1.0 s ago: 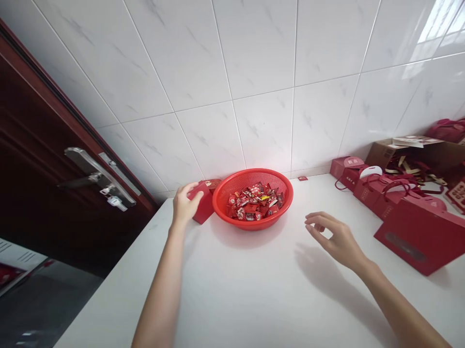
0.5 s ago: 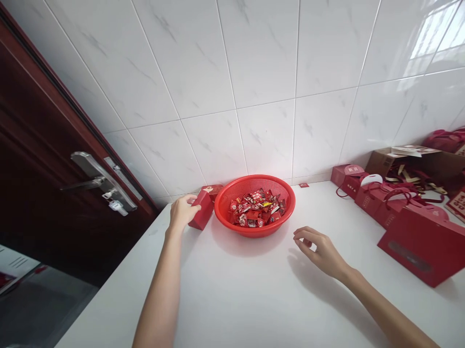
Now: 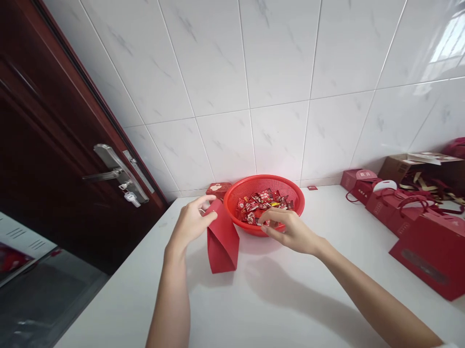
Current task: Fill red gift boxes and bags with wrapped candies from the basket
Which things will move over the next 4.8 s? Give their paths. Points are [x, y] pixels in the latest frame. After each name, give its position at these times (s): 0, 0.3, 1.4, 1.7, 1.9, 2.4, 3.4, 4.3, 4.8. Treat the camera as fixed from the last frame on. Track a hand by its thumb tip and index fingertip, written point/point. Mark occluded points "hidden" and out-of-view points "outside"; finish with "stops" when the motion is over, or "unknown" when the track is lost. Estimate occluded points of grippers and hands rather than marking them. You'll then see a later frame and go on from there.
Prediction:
red gift box with window: [222, 239] [265, 271] [289, 285] [281, 267] [272, 252] [270, 254] stops
left hand: [213, 214]/[217, 200] [257, 225]/[264, 219] [269, 232]/[269, 242] [267, 227]/[266, 237] [261, 228]/[258, 240] [261, 230]/[261, 239] [254, 217]/[260, 215] [262, 231]/[264, 217] [262, 231]/[267, 220]
right hand: [264, 226]/[261, 229] [249, 242]/[257, 237] [285, 232]/[288, 244] [284, 226]/[291, 237] [283, 230]/[296, 239] [281, 232]/[296, 238] [266, 228]/[260, 213] [270, 205]/[266, 200] [263, 211]/[261, 208]

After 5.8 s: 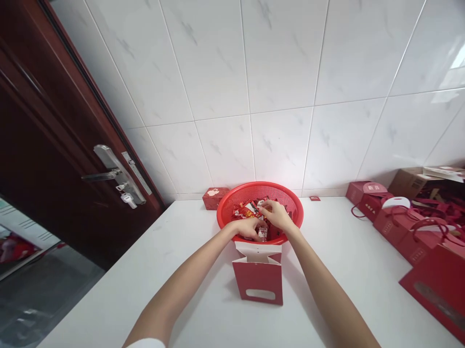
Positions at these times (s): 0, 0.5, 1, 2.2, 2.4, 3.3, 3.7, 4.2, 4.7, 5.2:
handful of wrapped candies: [262, 208] [260, 206] [257, 204] [258, 207] [261, 205] [278, 207] [277, 205] [274, 204] [274, 209] [274, 210]
left hand: [259, 243]/[267, 235] [264, 216]/[260, 209] [256, 199]/[251, 198] [254, 200]/[254, 199] [258, 207]/[258, 208] [257, 221]/[247, 218] [256, 204]/[242, 209] [259, 192]/[253, 202] [255, 226]/[266, 219] [255, 234]/[255, 233]
right hand: [261, 209]/[257, 210] [263, 198]/[262, 204] [259, 209]/[262, 202] [261, 208]/[262, 203] [262, 201]/[260, 204] [273, 196]/[278, 198] [275, 199]/[278, 197] [271, 203]/[275, 202] stops

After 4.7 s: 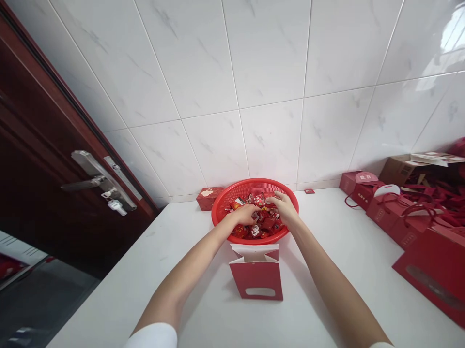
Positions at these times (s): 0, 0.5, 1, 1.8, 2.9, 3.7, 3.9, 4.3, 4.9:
left hand: [253, 224]/[263, 216] [253, 232]/[252, 231] [257, 227]/[260, 224] [264, 228]/[273, 218] [271, 231]/[276, 225] [263, 198]/[263, 195] [267, 197]/[264, 192] [267, 200]/[267, 191] [263, 195]/[260, 183]
right hand: [266, 200]/[270, 198] [265, 200]/[268, 198] [267, 198]/[270, 198] [269, 198]/[272, 197] [272, 196]/[275, 195] [275, 194]/[278, 194] [273, 193]/[276, 194] [266, 195]/[273, 193] [269, 194]/[276, 192]

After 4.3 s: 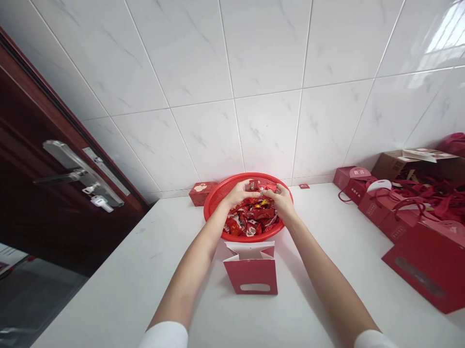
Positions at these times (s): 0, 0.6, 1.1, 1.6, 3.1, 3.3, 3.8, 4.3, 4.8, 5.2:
handful of wrapped candies: [266, 194] [268, 197] [266, 197] [265, 196] [267, 196] [267, 195] [278, 194] stops
left hand: [262, 195]/[262, 186] [258, 191]/[255, 178] [257, 192]/[256, 176] [258, 191]/[258, 179] [261, 186]/[260, 190] [266, 192]/[262, 196] [273, 219]/[275, 213] [253, 205]/[252, 205] [269, 226]/[277, 216] [245, 205]/[252, 193]
right hand: [262, 190]/[268, 188] [265, 189]/[271, 187] [263, 191]/[267, 190] [262, 191]/[267, 191] [265, 190]/[269, 187] [264, 190]/[267, 188] [275, 183]/[280, 185] stops

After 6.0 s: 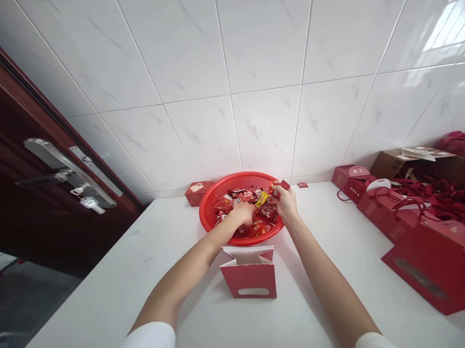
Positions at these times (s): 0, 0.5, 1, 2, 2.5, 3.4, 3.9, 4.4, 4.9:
left hand: [247, 229]/[251, 220] [239, 224]/[240, 218] [246, 238]/[245, 228] [250, 198]/[248, 188] [245, 232]/[248, 228] [233, 227]/[239, 216] [239, 204]/[243, 196] [241, 217]/[240, 211] [234, 216]/[233, 203]
right hand: [272, 185]/[275, 184] [271, 185]/[274, 183] [270, 186]/[274, 183] [270, 186]/[273, 183] [269, 186]/[272, 183] [268, 186]/[271, 184] [267, 186]/[270, 184] [265, 187]/[269, 184] [257, 190]/[259, 185]

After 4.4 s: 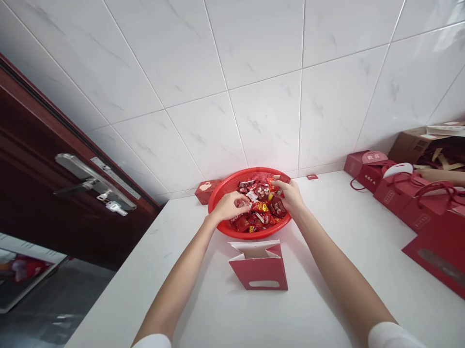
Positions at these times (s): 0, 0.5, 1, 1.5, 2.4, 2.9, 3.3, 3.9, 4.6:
red gift box with window: [260, 269] [260, 269] [260, 269] [263, 264] [263, 265] [264, 267] [264, 266] [263, 269] [265, 260]
handful of wrapped candies: [276, 192] [270, 193] [266, 209] [259, 233] [256, 238] [252, 247] [257, 245] [249, 254] hidden
red and white wrapped candy: [241, 204] [237, 207] [240, 215] hidden hidden hidden hidden hidden hidden
left hand: [249, 212]/[248, 206] [241, 212]/[240, 200] [238, 229]/[227, 208] [253, 256]/[256, 241] [252, 260]/[258, 233] [253, 261]/[258, 234] [252, 260]/[259, 234] [253, 261]/[245, 259] [252, 256]/[258, 232]
right hand: [270, 181]/[274, 177] [261, 185]/[264, 180] [248, 214]/[254, 210] [255, 226]/[255, 226] [245, 235]/[240, 237] [231, 227]/[243, 238] [242, 212]/[251, 235] [228, 233]/[243, 250] [256, 208]/[264, 218]

